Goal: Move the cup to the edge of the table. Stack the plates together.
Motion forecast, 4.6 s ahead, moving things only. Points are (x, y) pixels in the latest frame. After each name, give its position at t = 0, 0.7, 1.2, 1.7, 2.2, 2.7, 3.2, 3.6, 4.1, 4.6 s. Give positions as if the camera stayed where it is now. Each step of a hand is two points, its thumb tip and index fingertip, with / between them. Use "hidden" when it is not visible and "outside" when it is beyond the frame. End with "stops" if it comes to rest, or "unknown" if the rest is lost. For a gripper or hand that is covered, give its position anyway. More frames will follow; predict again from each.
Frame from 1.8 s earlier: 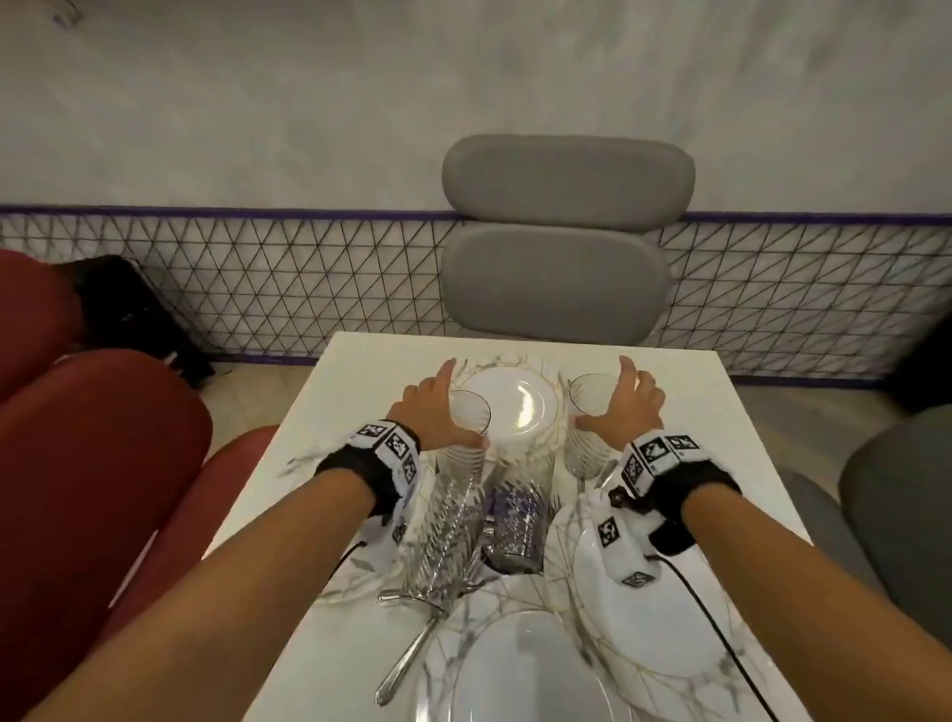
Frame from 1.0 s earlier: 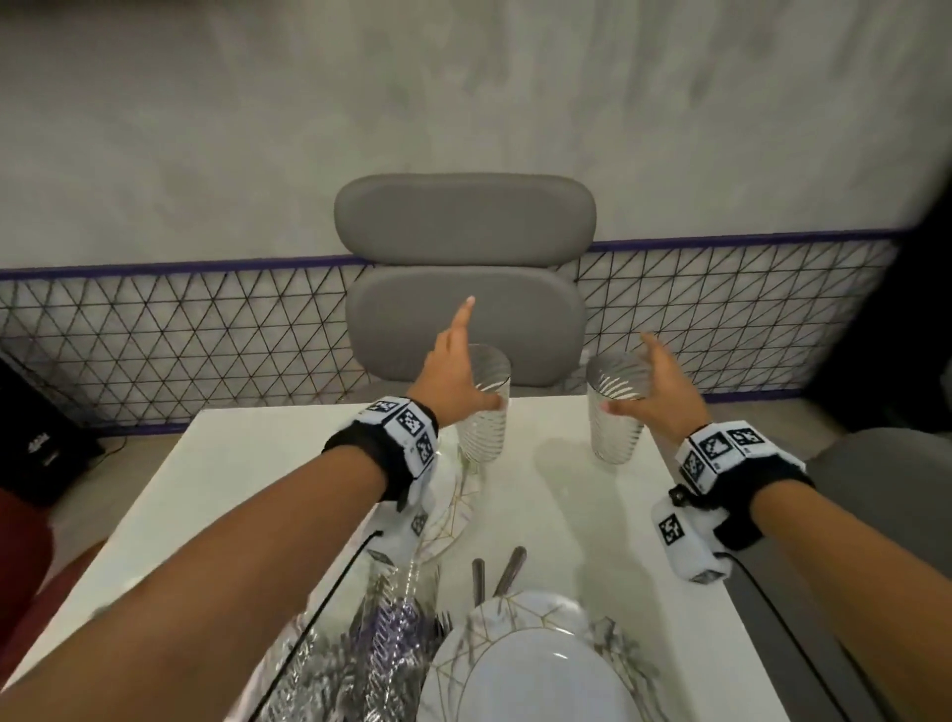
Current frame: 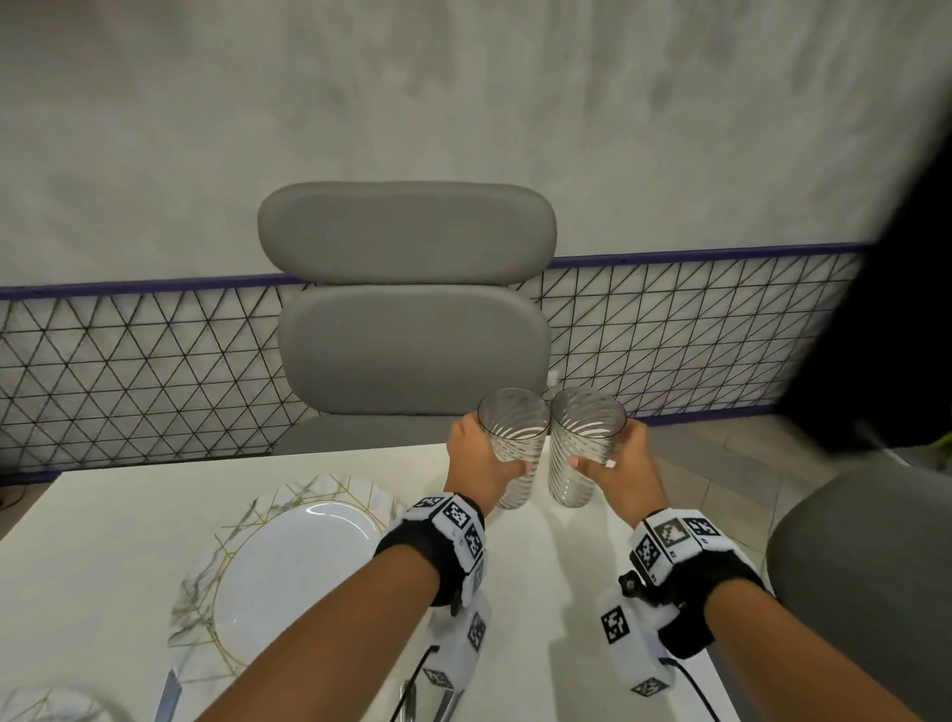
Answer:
clear ribbed glass: outside outside outside (202, 716) (505, 519) (525, 500) (522, 510) stops
clear ribbed glass: outside outside outside (400, 631) (624, 531) (611, 502) stops
left hand: (532, 464)/(486, 419) (250, 586)/(239, 533) outside outside/(186, 682) (528, 553)/(473, 483) (544, 543)/(499, 481) (453, 588)/(409, 513) outside outside outside
right hand: (570, 460)/(609, 429) (471, 597)/(503, 539) outside/(356, 681) (366, 640)/(457, 552) (602, 569)/(664, 511) (585, 544)/(629, 499) (605, 609)/(635, 566) outside outside outside

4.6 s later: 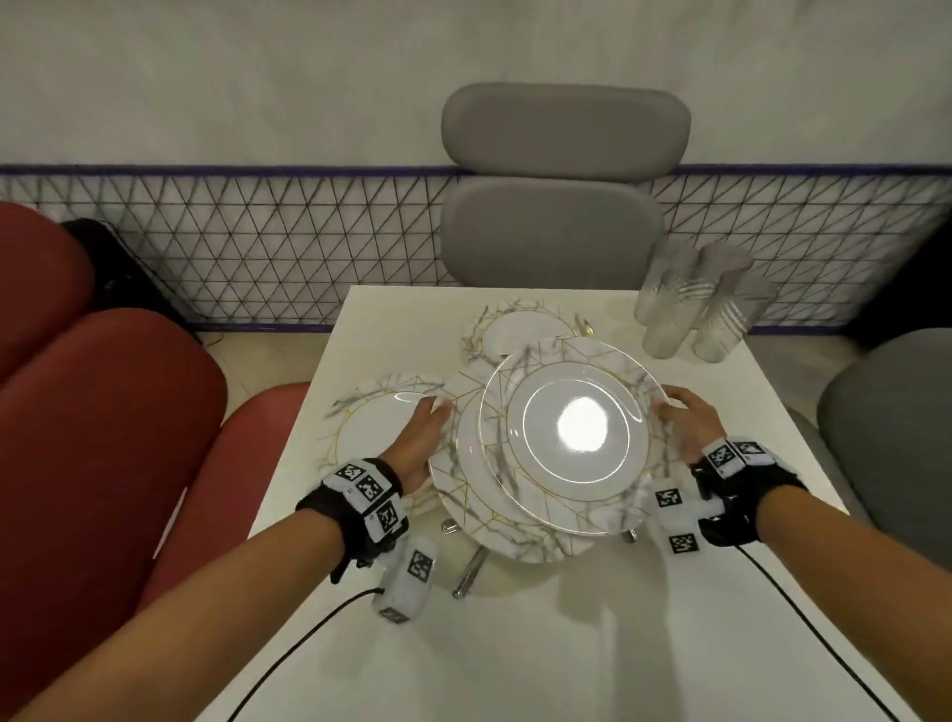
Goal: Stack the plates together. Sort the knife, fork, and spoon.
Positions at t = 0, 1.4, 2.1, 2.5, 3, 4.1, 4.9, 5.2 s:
white marbled gold-lined plate: (577, 433) (457, 386) (408, 391) (430, 391) (625, 428) hidden hidden hidden
white marbled gold-lined plate: (513, 469) (391, 407) (404, 393) (433, 397) hidden hidden hidden hidden
white marbled gold-lined plate: (381, 429) (381, 429) (407, 424) (432, 422) hidden hidden hidden hidden
white marbled gold-lined plate: (527, 330) (527, 330) (533, 336) (540, 347) (629, 409) (722, 419) (729, 414) (729, 414)
left hand: (453, 400)/(454, 400) (323, 401)/(322, 403) (354, 390)/(344, 383) (378, 377)/(368, 372) (590, 366)/(567, 372) (658, 415)/(655, 418) (575, 422)/(592, 421) (482, 439)/(501, 436)
right hand: (652, 404)/(650, 394) (536, 359)/(542, 349) (570, 349)/(576, 354) (622, 366)/(613, 373) (701, 436)/(701, 416) (805, 425)/(795, 421) (761, 401)/(747, 380) (561, 419)/(544, 405)

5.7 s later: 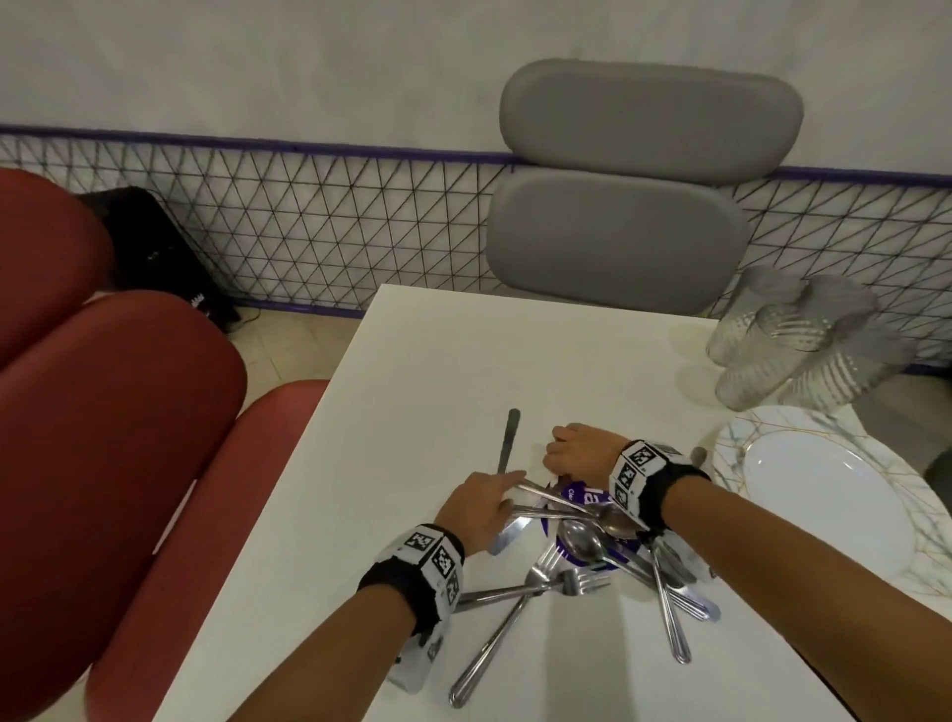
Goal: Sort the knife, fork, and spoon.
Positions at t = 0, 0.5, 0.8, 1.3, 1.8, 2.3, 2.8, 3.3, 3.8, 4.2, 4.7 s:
silver table knife: (528, 514) (536, 452) (477, 404) (396, 461) (440, 442) (522, 464) (540, 472) (471, 499) (465, 498) (471, 502) (473, 504)
silver table knife: (504, 459) (504, 448) (488, 473) (496, 485) (531, 422) (532, 464) (544, 477) (474, 504) (466, 501) (471, 505) (473, 507)
left hand: (507, 494)/(525, 472) (515, 447)/(518, 428) (468, 429)/(485, 428) (394, 455)/(412, 457) (436, 462)/(440, 463) (515, 491)/(528, 481) (516, 503)/(531, 505) (487, 496)/(493, 507) (475, 494)/(489, 510) (482, 495)/(496, 509) (486, 496)/(500, 511)
right hand: (562, 467)/(553, 461) (601, 433)/(572, 423) (542, 392)/(512, 372) (487, 487)/(487, 483) (532, 402)/(531, 402) (521, 468)/(530, 467) (525, 471)/(532, 477) (592, 504)/(589, 490) (590, 498)/(589, 501) (590, 507)/(591, 508) (583, 505)/(582, 509)

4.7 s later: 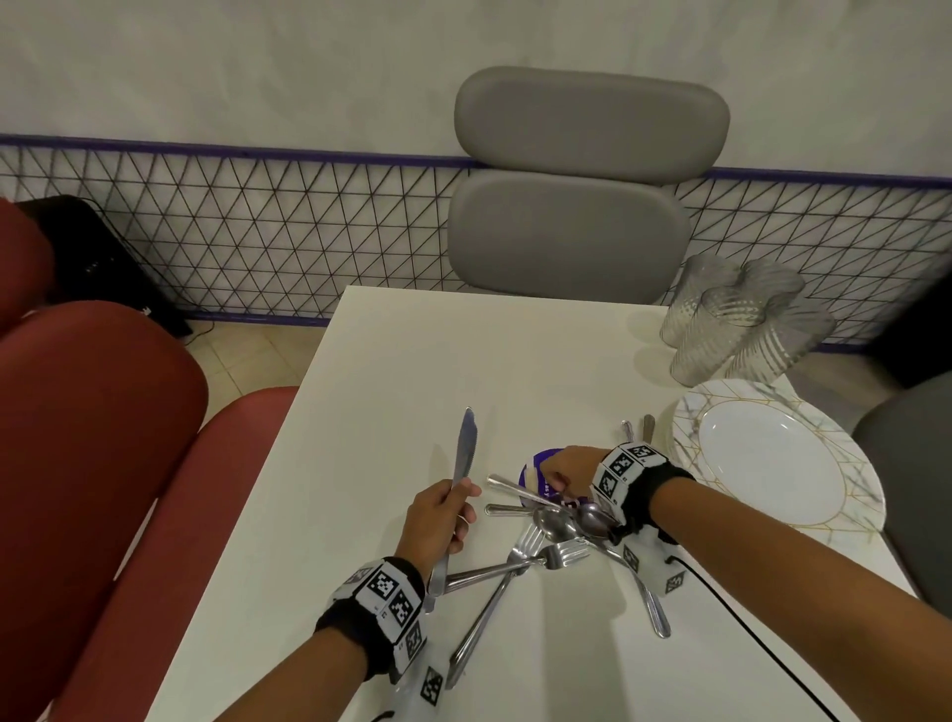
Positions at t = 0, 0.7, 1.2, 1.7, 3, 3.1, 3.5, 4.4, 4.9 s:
silver table knife: (455, 488) (471, 465) (483, 464) (449, 434) (427, 477) (427, 479) (438, 489) (442, 495) (447, 502)
silver table knife: (457, 488) (473, 467) (486, 469) (451, 439) (428, 483) (429, 485) (439, 495) (443, 500) (448, 508)
silver table knife: (573, 506) (498, 459) (491, 456) (451, 436) (430, 477) (431, 480) (441, 489) (446, 495) (451, 502)
silver table knife: (658, 570) (658, 570) (658, 570) (658, 570) (603, 549) (602, 549) (590, 547) (566, 553) (567, 541)
left hand: (467, 479)/(482, 493) (485, 450)/(490, 463) (479, 463)/(487, 491) (454, 418)/(467, 438) (443, 477)/(445, 502) (443, 477)/(444, 504) (454, 484)/(453, 508) (459, 496)/(460, 516) (460, 505)/(467, 524)
right hand: (558, 482)/(558, 484) (496, 389)/(495, 383) (491, 420)/(504, 421) (453, 555)/(464, 512) (634, 566)/(629, 541) (639, 620)/(625, 577) (605, 553)/(605, 535) (598, 556)/(589, 534) (618, 543)/(584, 517)

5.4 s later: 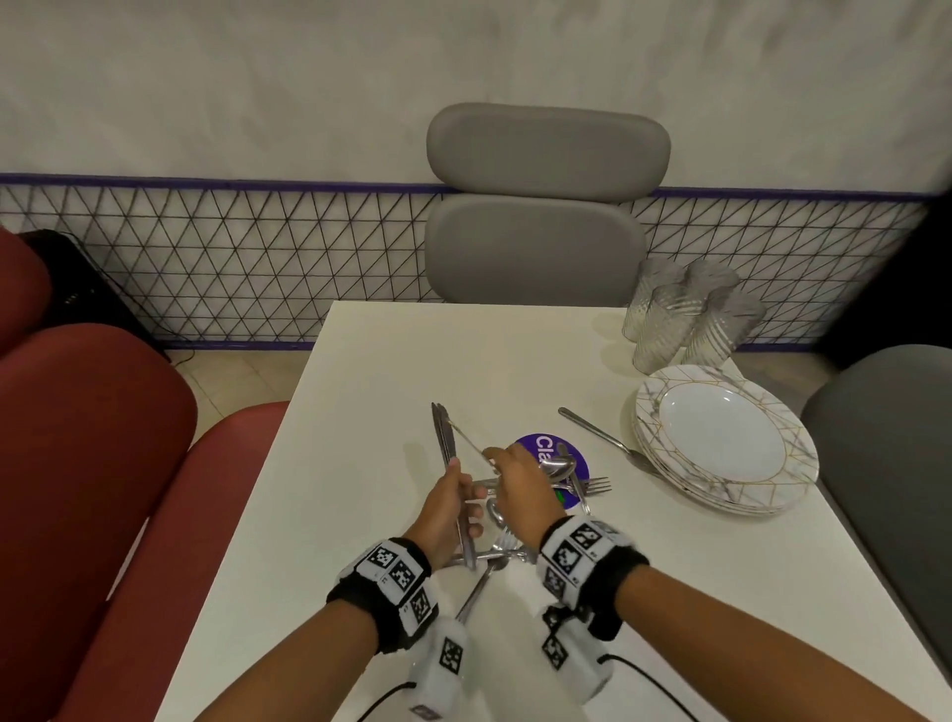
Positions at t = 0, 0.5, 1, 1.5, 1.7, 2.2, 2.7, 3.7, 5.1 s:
silver table knife: (452, 473) (423, 452) (461, 435) (550, 425) (578, 423) (648, 395) (719, 402) (675, 429) (712, 420)
silver table knife: (454, 473) (423, 452) (461, 435) (550, 425) (578, 423) (648, 395) (719, 402) (675, 429) (712, 420)
silver table knife: (454, 473) (425, 452) (461, 435) (550, 425) (578, 423) (648, 395) (719, 402) (675, 429) (712, 420)
silver table knife: (485, 457) (428, 452) (459, 439) (535, 430) (560, 429) (630, 404) (704, 415) (667, 434) (712, 420)
silver spoon: (579, 491) (579, 491) (579, 491) (579, 491) (579, 491) (579, 491) (579, 491) (579, 491) (507, 444)
silver fork: (607, 439) (607, 439) (607, 439) (607, 439) (607, 439) (607, 439) (609, 442) (585, 456) hidden
left hand: (455, 456)/(473, 481) (424, 447)/(440, 462) (460, 434)/(471, 444) (536, 442)/(552, 457) (550, 442)/(585, 472) (613, 420)/(620, 449) (599, 457)/(613, 449) (597, 455)/(608, 446) (519, 441)/(513, 450)
right hand: (502, 483)/(482, 447) (449, 505)/(457, 460) (475, 519)/(463, 505) (551, 501)/(542, 488) (576, 497)/(566, 484) (614, 471)/(616, 489) (669, 487)/(684, 500) (643, 486)/(647, 488) (586, 438)/(586, 440)

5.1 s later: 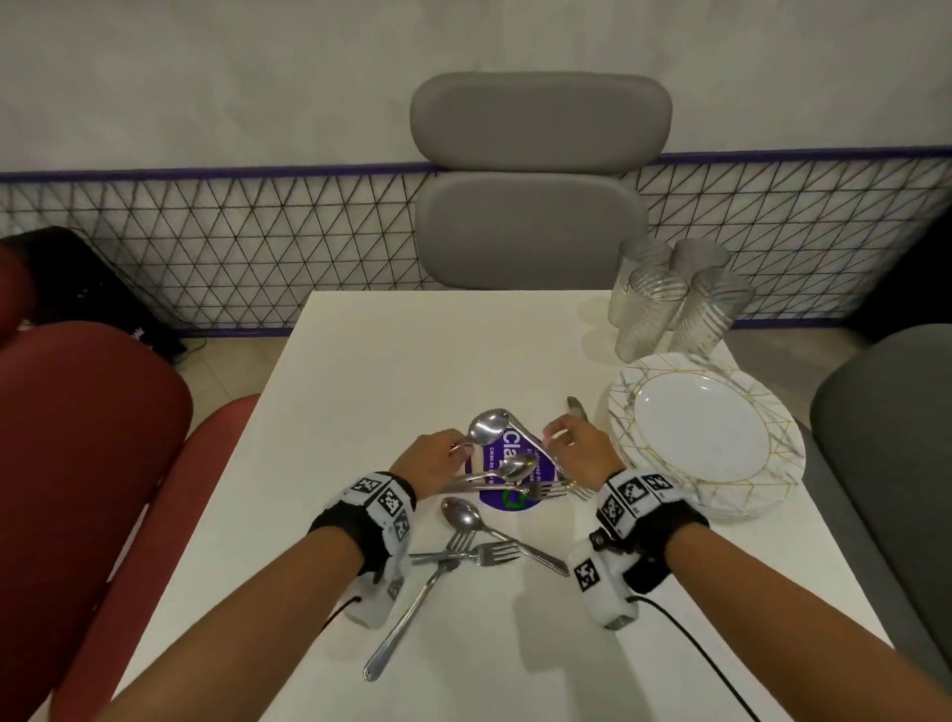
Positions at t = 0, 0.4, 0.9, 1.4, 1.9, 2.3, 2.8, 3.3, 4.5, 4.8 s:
silver spoon: (464, 442) (417, 458) (456, 452) (429, 470) (379, 506) (372, 503) (424, 489) (438, 497) (486, 460) (499, 452)
silver spoon: (528, 442) (517, 449) (473, 442) (448, 467) (385, 503) (377, 500) (432, 477) (444, 491) (486, 460) (499, 452)
silver spoon: (494, 475) (473, 473) (476, 442) (459, 465) (387, 500) (380, 498) (432, 480) (443, 494) (486, 461) (499, 452)
silver spoon: (498, 534) (498, 534) (498, 534) (498, 534) (498, 534) (475, 501) (443, 477) (450, 492) (484, 463) (499, 453)
left hand: (472, 440)/(469, 448) (412, 452)/(425, 459) (457, 434)/(467, 453) (438, 453)/(443, 467) (397, 479)/(400, 488) (390, 481)/(387, 489) (442, 454)/(451, 466) (449, 466)/(466, 466) (483, 457)/(492, 511) (495, 457)/(501, 497)
right hand: (543, 437)/(543, 438) (533, 449)/(516, 446) (519, 395)/(503, 384) (508, 418)/(489, 402) (455, 455)/(444, 446) (462, 458)/(458, 464) (477, 414)/(471, 403) (463, 432)/(449, 420) (483, 400)/(482, 389) (495, 415)/(502, 382)

